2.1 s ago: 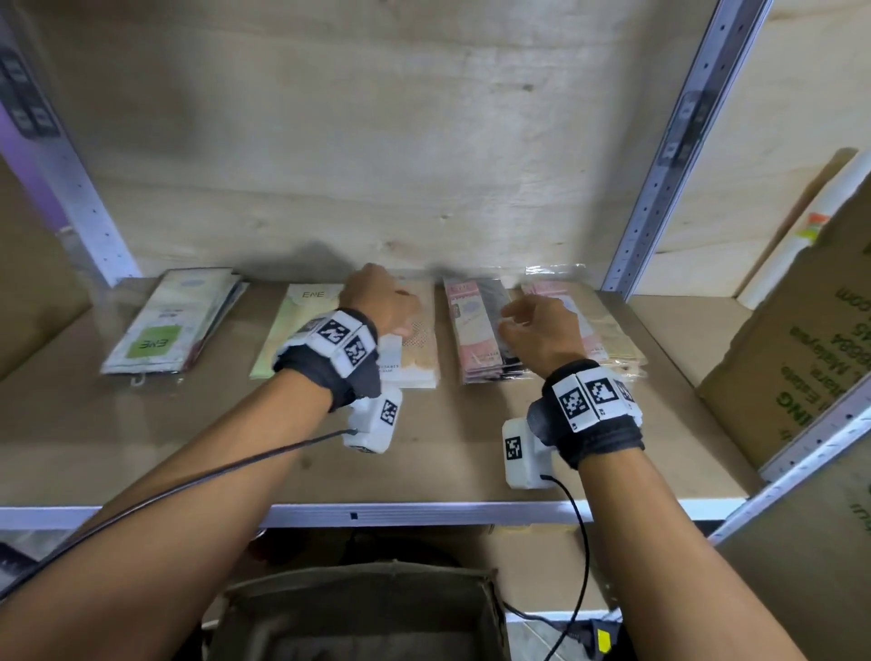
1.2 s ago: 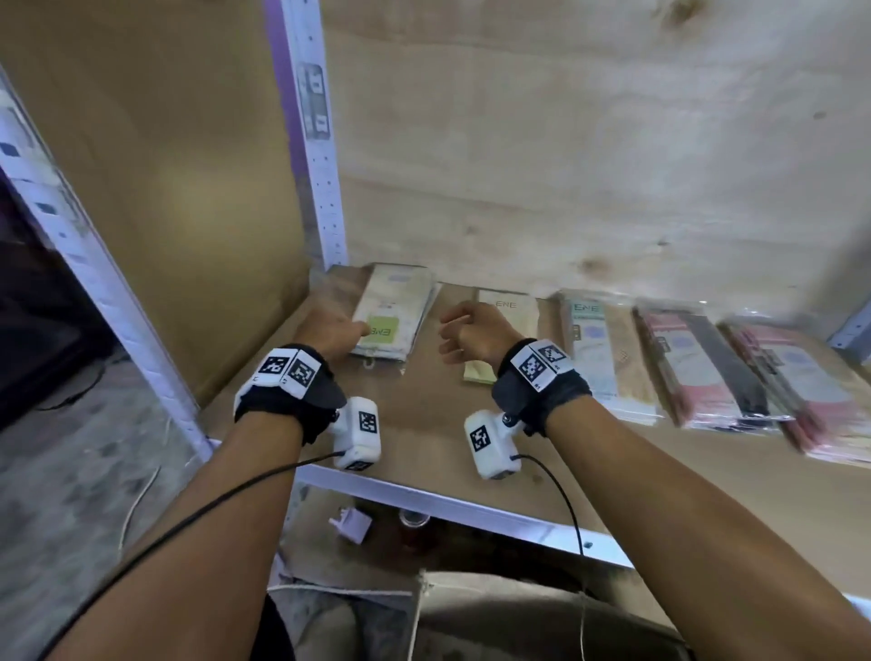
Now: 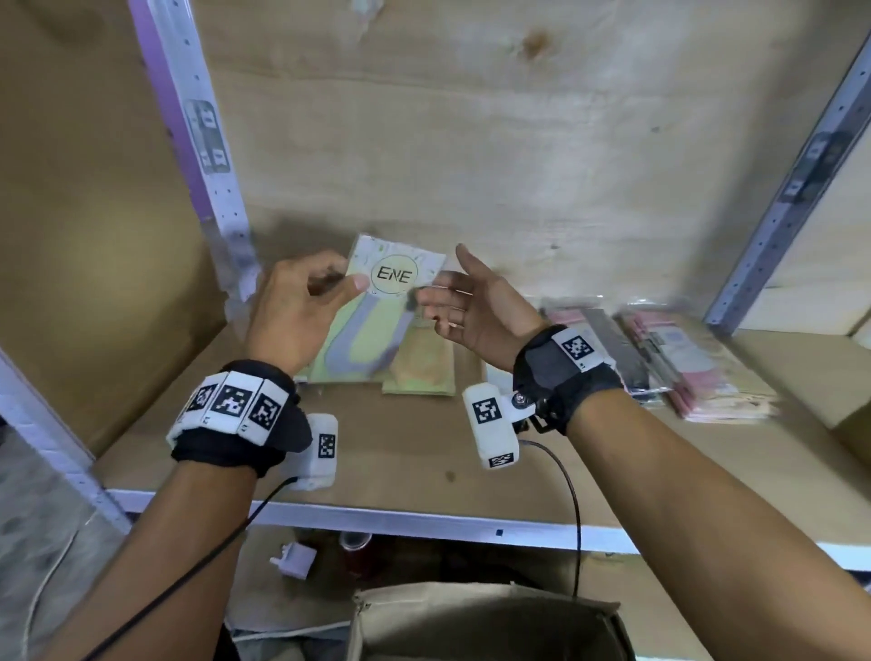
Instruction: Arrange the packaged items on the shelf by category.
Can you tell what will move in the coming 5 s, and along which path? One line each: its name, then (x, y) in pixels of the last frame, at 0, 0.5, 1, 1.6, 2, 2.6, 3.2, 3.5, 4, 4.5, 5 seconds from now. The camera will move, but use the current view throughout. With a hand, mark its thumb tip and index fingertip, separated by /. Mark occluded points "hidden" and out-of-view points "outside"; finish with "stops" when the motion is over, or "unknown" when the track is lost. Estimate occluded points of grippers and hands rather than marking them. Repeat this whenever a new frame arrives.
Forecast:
green packet with grey socks: (373, 313) (447, 351) (451, 369) (426, 322) (412, 331) (410, 337) (389, 337) (389, 337) (389, 337) (389, 337) hidden
green packet with white socks: hidden (308, 330) (308, 330) (308, 330) (308, 330) (308, 330) (308, 330) (299, 331) (312, 322) (344, 291) (404, 311)
left hand: (366, 277)/(357, 287) (406, 296)/(405, 301) (387, 291)/(392, 310) (408, 364)/(399, 348) (393, 373)/(393, 360) (384, 373)/(388, 362) (294, 336)/(288, 334) (298, 354)/(282, 354) (275, 361)/(291, 330) (340, 283)/(345, 277) (388, 311)/(388, 300)
right hand: (452, 249)/(437, 285) (472, 366)/(463, 371) (486, 369)/(478, 354) (447, 351)/(455, 352) (434, 359)/(457, 347) (438, 365)/(460, 348) (382, 334)/(381, 331) (338, 357)/(335, 346) (361, 335)/(353, 328) (409, 290)/(396, 281) (431, 326)/(437, 320)

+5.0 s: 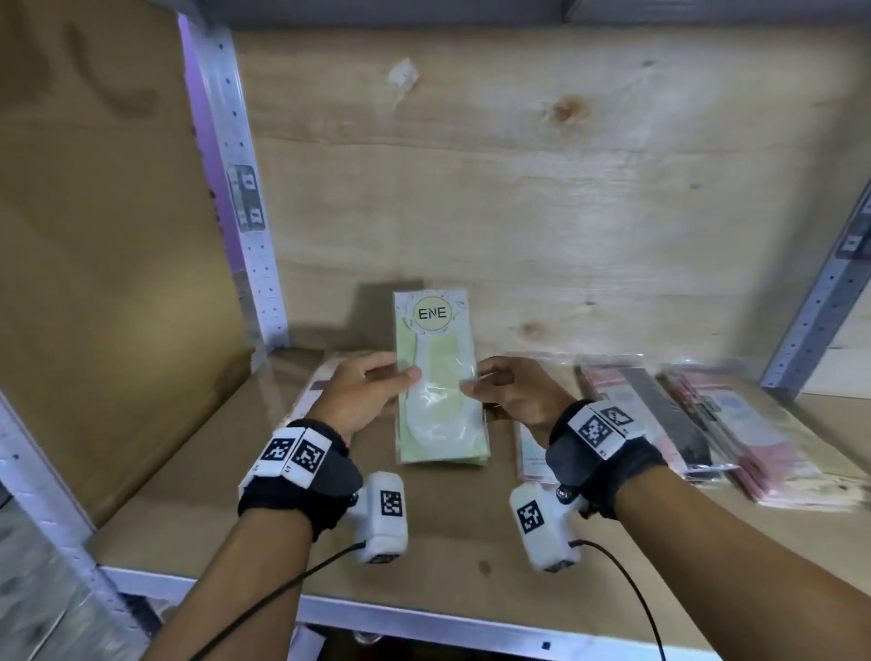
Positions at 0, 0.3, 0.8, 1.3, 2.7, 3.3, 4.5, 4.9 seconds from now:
green packet with white socks: (438, 376) (454, 376) (450, 402) stops
pink packet with black stockings: (313, 393) (313, 393) (313, 393) (313, 393) (383, 358) (517, 386) (624, 465) (670, 410)
left hand: (417, 371)/(417, 359) (423, 423)/(418, 387) (423, 435)/(416, 418) (398, 406)/(391, 397) (356, 379)/(344, 359) (494, 374)/(491, 373) (522, 376)/(540, 411) (646, 431)/(632, 442)
right hand: (462, 387)/(469, 381) (477, 395)/(482, 385) (469, 413)/(490, 397) (472, 400)/(482, 378) (422, 338)/(405, 343) (539, 406)/(536, 392) (685, 476)/(660, 465) (697, 444)/(693, 431)

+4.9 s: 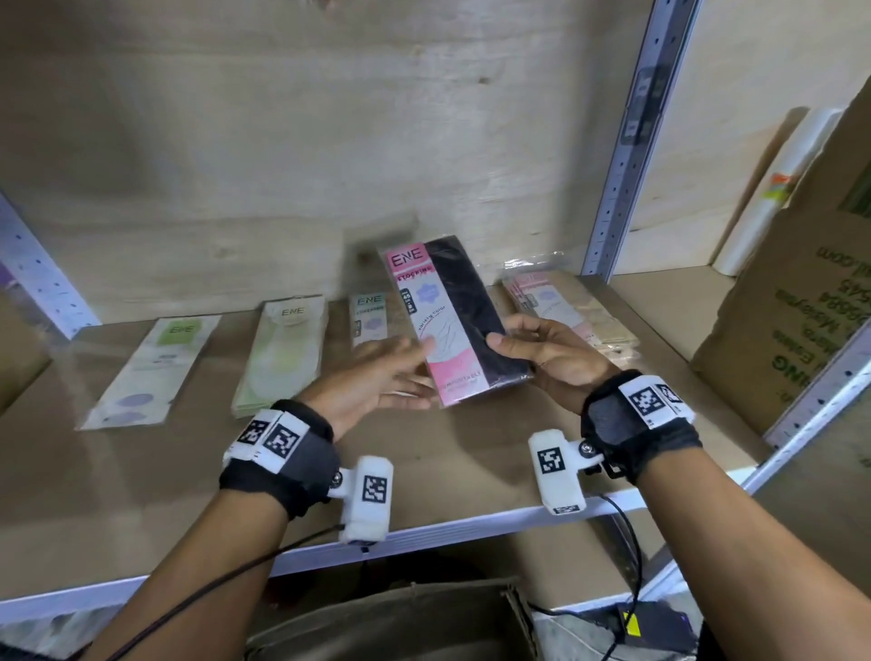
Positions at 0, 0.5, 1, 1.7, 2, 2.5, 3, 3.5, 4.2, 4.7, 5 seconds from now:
pink packet with black stockings: (453, 319) (460, 301) (474, 316) stops
green packet with grey socks: (154, 369) (154, 369) (154, 369) (154, 369) (154, 369) (154, 369) (154, 369) (147, 383) (73, 350) (241, 383) (284, 395)
left hand: (435, 343)/(438, 354) (450, 345)/(440, 331) (473, 351)/(452, 339) (464, 333)/(444, 330) (387, 319)/(378, 312) (162, 360)/(163, 363) (117, 404)/(100, 417) (99, 425)/(100, 427) (40, 314)/(114, 336) (194, 353)/(212, 340) (200, 331)/(213, 333)
right hand: (489, 344)/(484, 333) (499, 334)/(507, 316) (513, 332)/(522, 321) (512, 335)/(525, 323) (507, 300)/(504, 290) (302, 365)/(303, 369) (151, 381)/(160, 376) (161, 394)/(194, 366) (149, 374)/(124, 349) (280, 387)/(281, 378) (328, 398)/(319, 377)

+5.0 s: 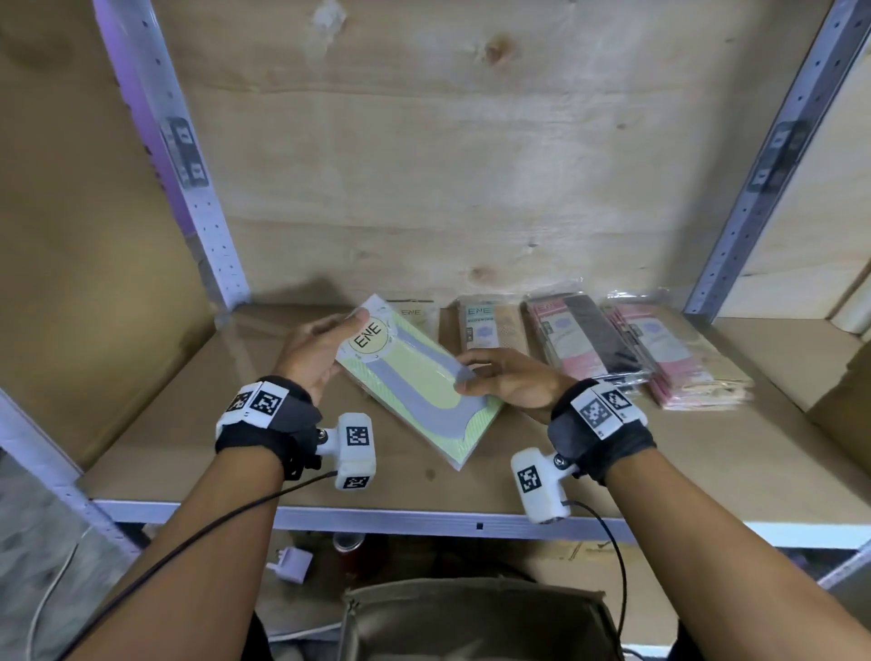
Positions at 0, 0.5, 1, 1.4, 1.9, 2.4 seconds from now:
green packet with grey socks: (418, 380) (423, 376) (424, 349) (409, 319) (397, 337) (403, 343)
left hand: (366, 316)/(368, 320) (361, 309)/(371, 321) (412, 384)/(407, 384) (377, 354)/(372, 344) (371, 369)/(368, 359) (378, 365)/(373, 354)
right hand: (458, 389)/(447, 370) (469, 386)/(460, 376) (448, 377)/(452, 361) (425, 356)/(441, 331) (407, 363)/(441, 346) (418, 371)/(444, 338)

